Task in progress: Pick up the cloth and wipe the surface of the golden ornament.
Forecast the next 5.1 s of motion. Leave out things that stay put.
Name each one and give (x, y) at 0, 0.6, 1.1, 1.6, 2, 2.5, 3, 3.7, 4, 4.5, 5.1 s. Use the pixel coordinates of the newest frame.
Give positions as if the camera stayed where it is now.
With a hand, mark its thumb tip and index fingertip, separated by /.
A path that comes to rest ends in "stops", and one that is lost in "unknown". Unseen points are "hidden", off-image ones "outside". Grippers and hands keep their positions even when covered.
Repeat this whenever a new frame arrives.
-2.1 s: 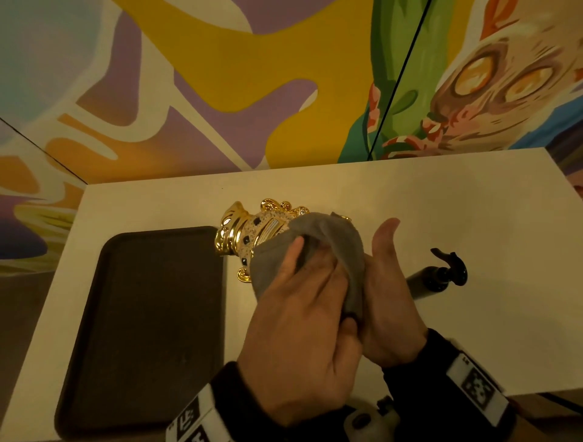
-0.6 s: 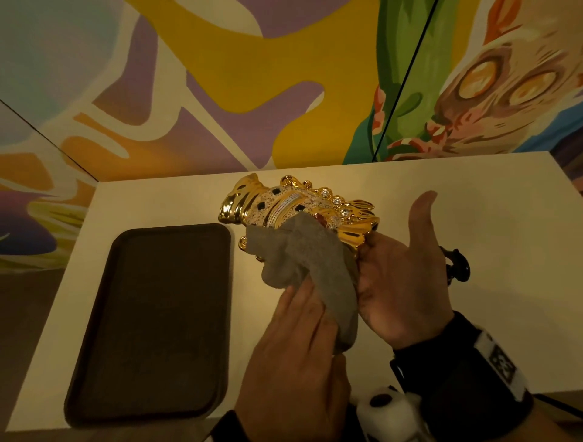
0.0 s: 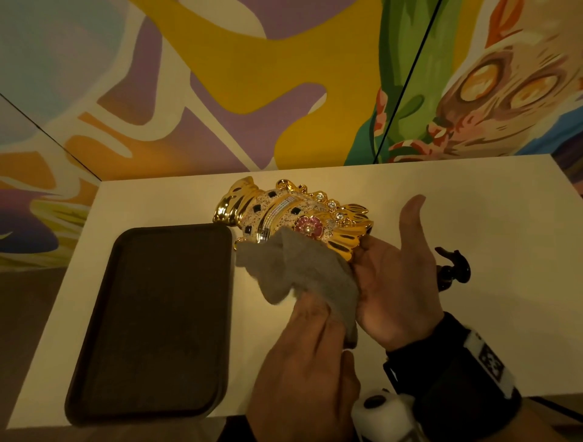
golden ornamental vase: (288, 221) (274, 242) (283, 241) (312, 289) (306, 287) (311, 288) (316, 290) (311, 278) (308, 273) (305, 264) (306, 270)
grey cloth: (308, 257) (318, 252) (346, 264) (302, 252) (292, 257) (305, 256) (325, 242) (293, 251) (289, 232) (392, 180) (391, 265)

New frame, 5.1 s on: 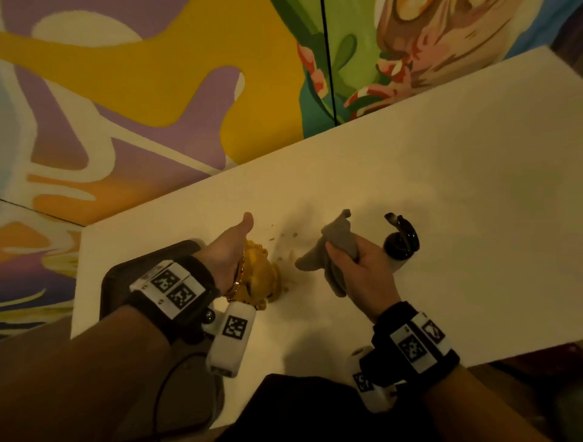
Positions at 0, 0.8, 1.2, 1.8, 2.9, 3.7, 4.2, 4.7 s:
golden ornamental vase: (258, 273) (225, 265) (195, 267) (185, 277) (185, 295) (184, 310) (192, 306) (190, 298)
grey cloth: (332, 251) (264, 229) (219, 225) (201, 228) (218, 273) (236, 300) (257, 286) (188, 245)
left hand: (253, 210)/(249, 245) (146, 261)/(207, 259) (123, 262)/(192, 248) (108, 263)/(182, 243) (105, 272)/(191, 251) (105, 279)/(199, 267) (106, 277)/(197, 270) (90, 269)/(183, 259)
right hand: (328, 240)/(321, 245) (268, 252)/(256, 251) (212, 262)/(213, 246) (204, 256)/(208, 238) (220, 273)/(195, 254) (190, 257)/(212, 256) (225, 252)/(227, 243) (200, 264)/(197, 253)

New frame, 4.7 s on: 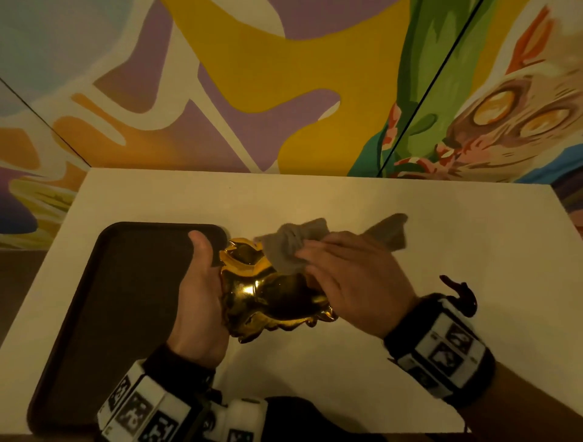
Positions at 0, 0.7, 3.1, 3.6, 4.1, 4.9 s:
golden ornamental vase: (278, 293) (256, 312) hidden (276, 226) (284, 228) (273, 242)
grey cloth: (301, 243) (303, 251) (300, 236) (331, 228) (338, 220) (335, 216)
left hand: (199, 231)/(270, 251) (204, 228)/(280, 241) unknown
right hand: (315, 266)/(301, 253) (270, 304)/(255, 267) (313, 252)/(310, 237) (335, 227)/(340, 219) (338, 243)/(341, 233) (344, 195)/(340, 184)

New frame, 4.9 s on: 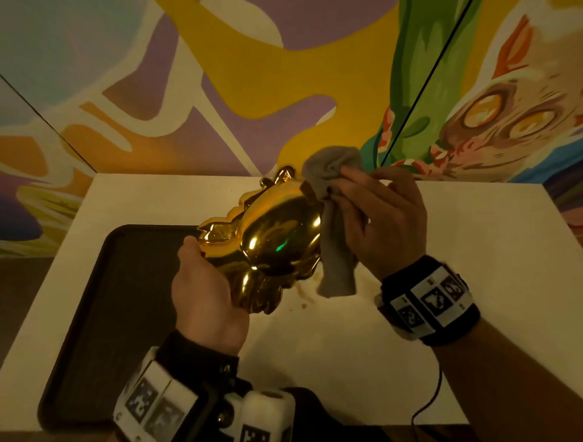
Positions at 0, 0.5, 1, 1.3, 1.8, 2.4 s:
golden ornamental vase: (275, 236) (263, 240) (262, 252) (256, 244) (272, 264) (261, 258)
grey cloth: (332, 210) (318, 212) (330, 256) (317, 205) (343, 235) (322, 219)
left hand: (195, 244)/(220, 241) (177, 245)/(192, 246) (196, 232)/(217, 246) (178, 234)/(201, 246) (193, 236)/(224, 257) (187, 259)/(213, 260)
right hand: (341, 190)/(336, 180) (335, 215)/(331, 192) (322, 202)/(319, 197) (331, 217)/(324, 199) (334, 167)/(351, 195) (330, 241)/(317, 225)

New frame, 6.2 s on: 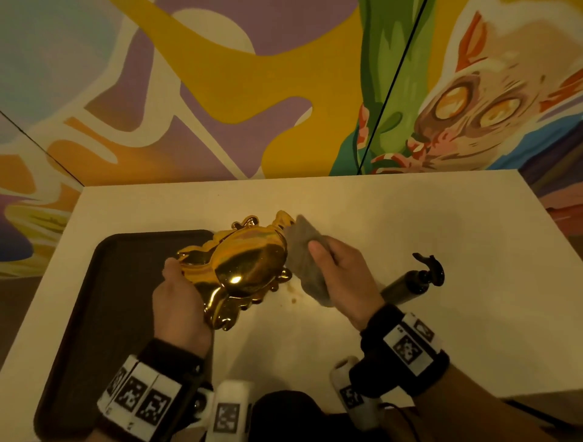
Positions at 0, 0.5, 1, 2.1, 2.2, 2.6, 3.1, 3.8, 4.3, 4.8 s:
golden ornamental vase: (245, 263) (278, 257) (307, 261) (307, 255) (308, 257) (307, 252) (313, 248) (311, 245) (293, 237) (293, 237)
grey cloth: (305, 258) (374, 277) (378, 295) (362, 286) (364, 286) (361, 286) (363, 290) (352, 293) (292, 288) (169, 314)
left hand: (189, 264)/(207, 264) (268, 213)/(263, 212) (311, 227)/(294, 239) (308, 221)/(301, 231) (305, 225)/(302, 231) (300, 228)/(301, 227) (316, 221)/(294, 227) (311, 217)/(293, 226) (276, 283)/(282, 270) (100, 308)/(111, 289)
right hand: (310, 239)/(299, 250) (389, 253)/(373, 261) (387, 273)/(381, 289) (370, 262)/(365, 279) (372, 264)/(367, 281) (364, 260)/(363, 275) (368, 264)/(362, 280) (355, 269)/(357, 284) (285, 270)/(283, 276) (187, 299)/(166, 291)

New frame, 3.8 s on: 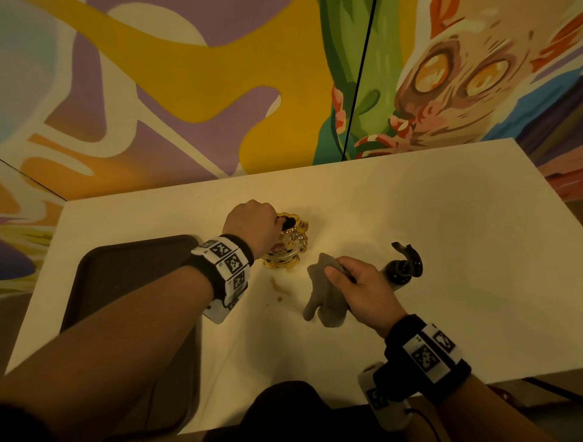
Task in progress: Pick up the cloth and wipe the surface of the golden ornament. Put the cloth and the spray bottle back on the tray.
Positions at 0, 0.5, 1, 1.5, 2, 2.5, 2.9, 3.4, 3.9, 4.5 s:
golden ornamental vase: (287, 242) (263, 238) stops
grey cloth: (325, 292) (258, 294) (138, 330) (69, 323) (78, 306) (49, 287) (151, 335) (151, 339) (155, 343) (123, 357)
black spray bottle: (401, 268) (401, 268) (401, 268) (401, 268) (393, 274) (303, 282) (176, 264) (158, 247) (142, 251) (152, 247)
left hand: (281, 214)/(265, 226) (240, 291)/(249, 276) (68, 330)/(76, 310) (32, 313)/(39, 309) (40, 292)/(59, 275) (50, 304)/(69, 273) (146, 364)/(145, 347) (123, 368)/(119, 363) (105, 356)/(106, 339) (84, 398)/(81, 385)
right hand: (327, 266)/(331, 282) (247, 277)/(248, 283) (154, 313)/(132, 307) (145, 291)/(135, 278) (401, 273)/(411, 260) (300, 269)/(291, 271) (147, 253)/(159, 247) (126, 233)/(136, 229) (100, 263)/(105, 239) (165, 343)/(168, 340)

